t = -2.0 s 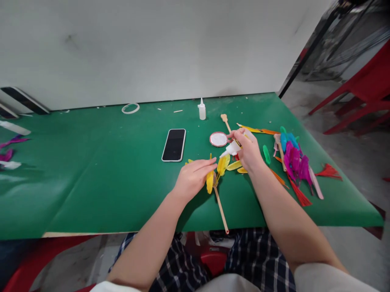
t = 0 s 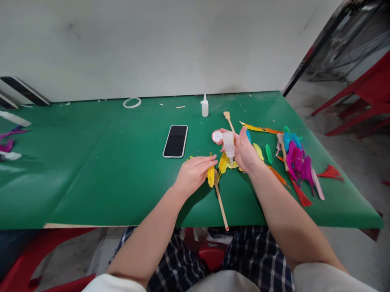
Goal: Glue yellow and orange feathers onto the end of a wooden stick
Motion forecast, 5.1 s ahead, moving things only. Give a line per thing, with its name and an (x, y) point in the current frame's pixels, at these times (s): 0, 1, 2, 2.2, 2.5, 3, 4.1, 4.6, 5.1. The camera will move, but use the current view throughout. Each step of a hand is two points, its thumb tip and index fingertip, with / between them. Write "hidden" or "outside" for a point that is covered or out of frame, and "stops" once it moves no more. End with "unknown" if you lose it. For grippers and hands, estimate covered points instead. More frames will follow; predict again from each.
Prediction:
large white glue bottle: (229, 144) (227, 143) (237, 143) (237, 143) (246, 143) stops
yellow feather: (211, 174) (211, 173) (216, 183) (218, 184) (219, 189) (220, 192) stops
left hand: (211, 166)/(219, 163) (209, 165)/(218, 161) (219, 174)/(226, 169) (218, 173)/(226, 171) (222, 179)/(230, 175) stops
right hand: (244, 125)/(220, 130) (222, 147)/(221, 126) (241, 131)/(229, 124) (241, 132)/(229, 126) (260, 124)/(239, 134) (261, 126)/(236, 138) (257, 126)/(238, 141) (256, 125)/(238, 139) (257, 125)/(241, 138)

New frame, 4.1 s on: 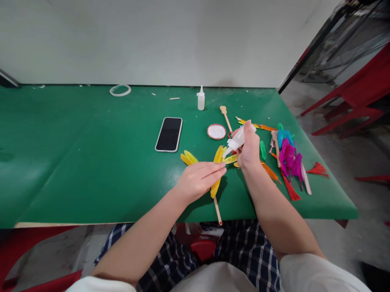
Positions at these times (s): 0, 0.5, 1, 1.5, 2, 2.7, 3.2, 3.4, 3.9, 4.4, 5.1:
large white glue bottle: (239, 138) (240, 137) (241, 137) (248, 137) (248, 140) (247, 141) (246, 142) (256, 138) (254, 136) (249, 140) (248, 139)
right hand: (255, 121)/(235, 136) (255, 120)/(236, 134) (256, 120)/(238, 133) (266, 119)/(244, 134) (259, 127)/(242, 136) (255, 129)/(240, 137) (253, 132)/(238, 140) (277, 125)/(250, 133) (281, 126)/(247, 131) (269, 136)/(243, 136) (265, 133)/(242, 136)

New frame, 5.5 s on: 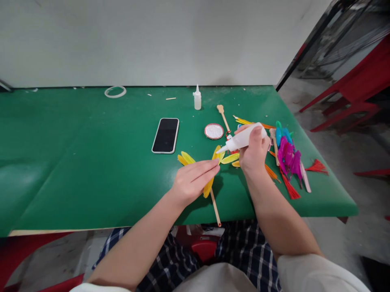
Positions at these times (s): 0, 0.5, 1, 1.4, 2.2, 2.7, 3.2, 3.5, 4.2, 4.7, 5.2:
large white glue bottle: (244, 138) (244, 137) (244, 137) (244, 137) (245, 138) (246, 138) (246, 139) (244, 141) (249, 135) (253, 135) (244, 137)
yellow feather: (208, 188) (208, 188) (208, 188) (208, 188) (207, 188) (207, 188) (207, 188) (206, 188) (206, 201) (207, 215) (210, 196)
left hand: (213, 175)/(222, 169) (212, 175)/(222, 169) (213, 175)/(222, 169) (213, 175)/(222, 169) (213, 175)/(222, 169) (212, 175)/(221, 169) (212, 175)/(220, 168) (212, 175)/(221, 169) (212, 185)/(223, 181) (215, 193)/(230, 188) (215, 181)/(227, 177)
right hand: (260, 126)/(240, 133) (260, 126)/(240, 133) (260, 125)/(239, 133) (260, 126)/(239, 133) (261, 127)/(240, 133) (260, 129)/(240, 133) (261, 129)/(240, 134) (260, 133)/(238, 135) (270, 121)/(245, 129) (280, 119)/(246, 131) (266, 120)/(238, 136)

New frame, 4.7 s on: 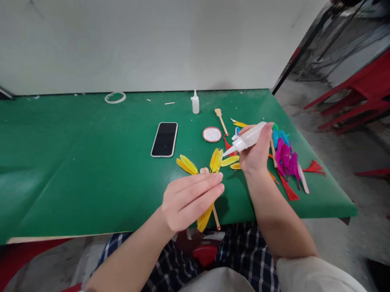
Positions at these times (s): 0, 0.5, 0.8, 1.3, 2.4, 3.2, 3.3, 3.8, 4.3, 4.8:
large white glue bottle: (249, 138) (240, 140) (240, 140) (240, 140) (244, 142) (246, 140) (247, 142) (243, 143) (240, 127) (213, 137)
yellow feather: (204, 217) (208, 199) (208, 199) (208, 199) (207, 198) (203, 197) (203, 197) (204, 196) (172, 150) (186, 157)
left hand: (212, 196)/(226, 190) (213, 184)/(224, 179) (213, 184)/(223, 179) (214, 183)/(223, 179) (214, 183)/(223, 178) (212, 182)/(222, 177) (212, 182)/(221, 177) (213, 183)/(223, 177) (180, 151)/(185, 145) (190, 153)/(188, 148)
right hand: (273, 123)/(242, 134) (260, 124)/(235, 139) (259, 124)/(236, 140) (257, 124)/(236, 140) (259, 130)/(237, 140) (266, 130)/(241, 137) (268, 132)/(240, 138) (258, 133)/(237, 140) (238, 126)/(244, 123) (207, 142)/(214, 133)

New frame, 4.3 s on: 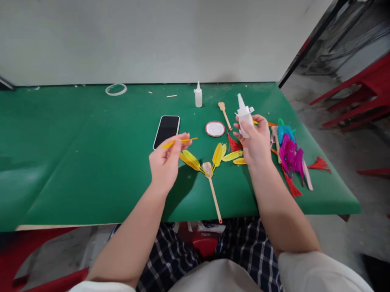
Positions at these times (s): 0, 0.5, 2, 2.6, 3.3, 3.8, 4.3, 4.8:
large white glue bottle: (246, 120) (216, 131) (208, 142) stops
yellow feather: (175, 143) (189, 150) (194, 156) stops
left hand: (184, 144)/(189, 138) (193, 146)/(190, 142) (196, 153)/(195, 145) (192, 146)/(188, 132) (195, 152)/(195, 140) (195, 155)/(196, 143) (188, 144)/(189, 137) (193, 151)/(195, 139)
right hand: (244, 119)/(250, 117) (211, 135)/(217, 126) (215, 175)/(205, 170) (213, 175)/(205, 169) stops

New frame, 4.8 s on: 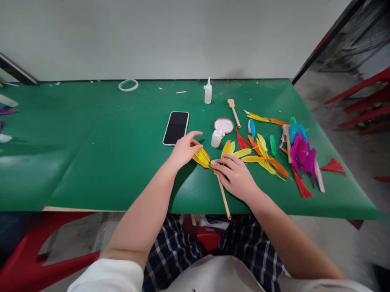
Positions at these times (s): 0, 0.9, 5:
left hand: (202, 146)/(203, 135) (198, 138)/(200, 132) (215, 222)/(233, 214)
right hand: (220, 173)/(212, 167) (220, 172)/(212, 166) (244, 231)/(232, 222)

